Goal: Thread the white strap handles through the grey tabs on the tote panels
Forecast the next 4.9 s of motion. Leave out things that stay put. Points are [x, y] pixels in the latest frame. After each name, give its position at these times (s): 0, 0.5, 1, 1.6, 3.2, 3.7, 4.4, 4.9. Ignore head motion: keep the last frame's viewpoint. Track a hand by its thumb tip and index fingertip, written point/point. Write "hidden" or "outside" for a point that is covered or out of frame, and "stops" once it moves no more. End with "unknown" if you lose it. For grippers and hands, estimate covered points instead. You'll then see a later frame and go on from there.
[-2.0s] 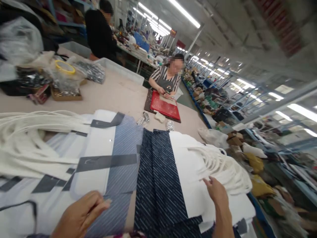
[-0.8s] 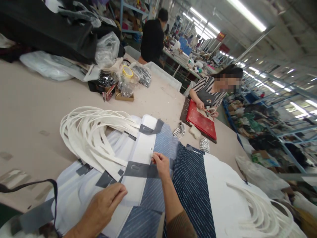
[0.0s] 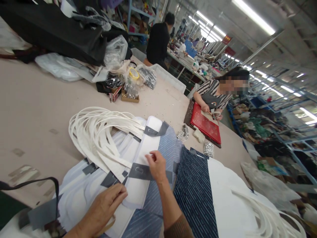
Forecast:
navy and white tote panel with handle: [151, 165] [163, 169] [221, 217] [195, 201] [195, 201] hidden hidden hidden
navy and white tote panel with handle: hidden [153, 180] [153, 180] [153, 180] [148, 171] [182, 191] [195, 205] [195, 205]
right hand: [145, 156]/[148, 154] [166, 166]/[161, 163] outside outside [113, 180]/[120, 174] [225, 203]/[219, 203] outside [146, 220]/[141, 224]

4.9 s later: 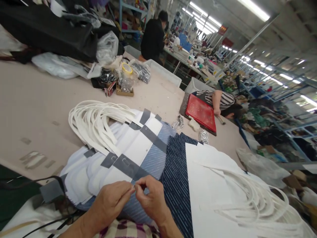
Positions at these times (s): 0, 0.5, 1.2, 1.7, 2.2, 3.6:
navy and white tote panel with handle: [143, 152] [143, 152] [143, 152] [145, 159] [206, 197] [187, 171]
thin yellowish tape roll: hidden hidden hidden hidden [156, 218] [105, 196]
left hand: [132, 188]/[126, 200] [120, 173]/[118, 180] [116, 185]/[122, 183] unknown
right hand: [139, 187]/[135, 190] [147, 149]/[147, 151] [116, 156]/[120, 149] [144, 153]/[142, 153] [248, 212]/[246, 215] [140, 146]/[139, 148]

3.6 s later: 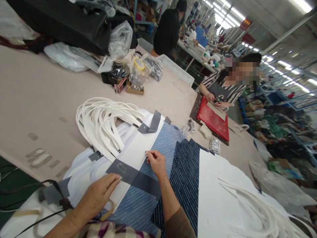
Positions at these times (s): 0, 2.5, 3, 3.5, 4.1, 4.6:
navy and white tote panel with handle: [144, 159] [188, 204] [186, 214] [206, 207] [211, 213] [211, 213]
thin yellowish tape roll: [107, 210] [169, 237] [164, 229] [158, 219] hidden hidden
left hand: [120, 180]/[121, 182] outside unknown
right hand: [148, 153]/[146, 155] [220, 194]/[213, 190] [208, 189]/[185, 161] outside [166, 237]/outside [149, 195]/[144, 196]

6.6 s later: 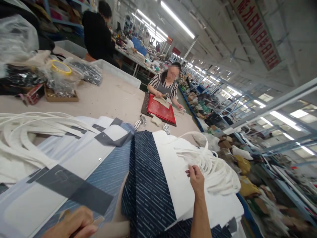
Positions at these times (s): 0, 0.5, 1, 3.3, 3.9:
navy and white tote panel with handle: [166, 175] [158, 175] [158, 175] hidden hidden
thin yellowish tape roll: hidden [49, 231] hidden hidden [28, 228]
right hand: [189, 167]/[189, 171] [115, 214]/[109, 212] [88, 193]/[84, 198] [180, 176]/[180, 174] [88, 211]/[84, 218]

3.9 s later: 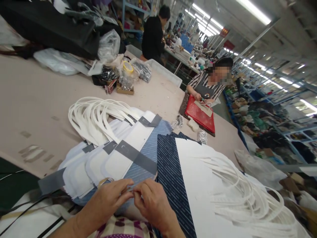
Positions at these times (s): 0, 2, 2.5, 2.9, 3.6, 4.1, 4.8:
navy and white tote panel with handle: [139, 145] [138, 147] [182, 163] [203, 193] [190, 174] stops
right hand: [137, 192]/[133, 195] [115, 140]/[118, 138] [219, 158]/[210, 155] [250, 210]/[247, 207] [140, 189]/[136, 192] [142, 143]/[140, 145] [130, 137]/[133, 136]

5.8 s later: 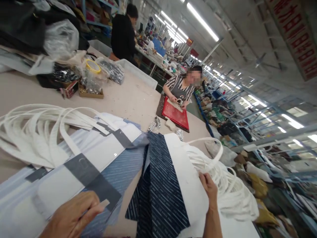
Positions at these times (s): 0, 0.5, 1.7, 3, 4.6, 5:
navy and white tote panel with handle: [109, 160] [109, 160] [109, 160] [175, 181] [148, 165] [148, 165]
thin yellowish tape roll: [104, 204] [108, 211] [33, 220] hidden hidden hidden
left hand: [106, 208]/[95, 219] [107, 218]/[93, 224] [65, 186]/[70, 184] unknown
right hand: [200, 175]/[200, 180] [120, 205]/[115, 200] [115, 154]/[121, 152] [201, 181]/[200, 181] [107, 162]/[111, 160] [51, 168]/[65, 159]

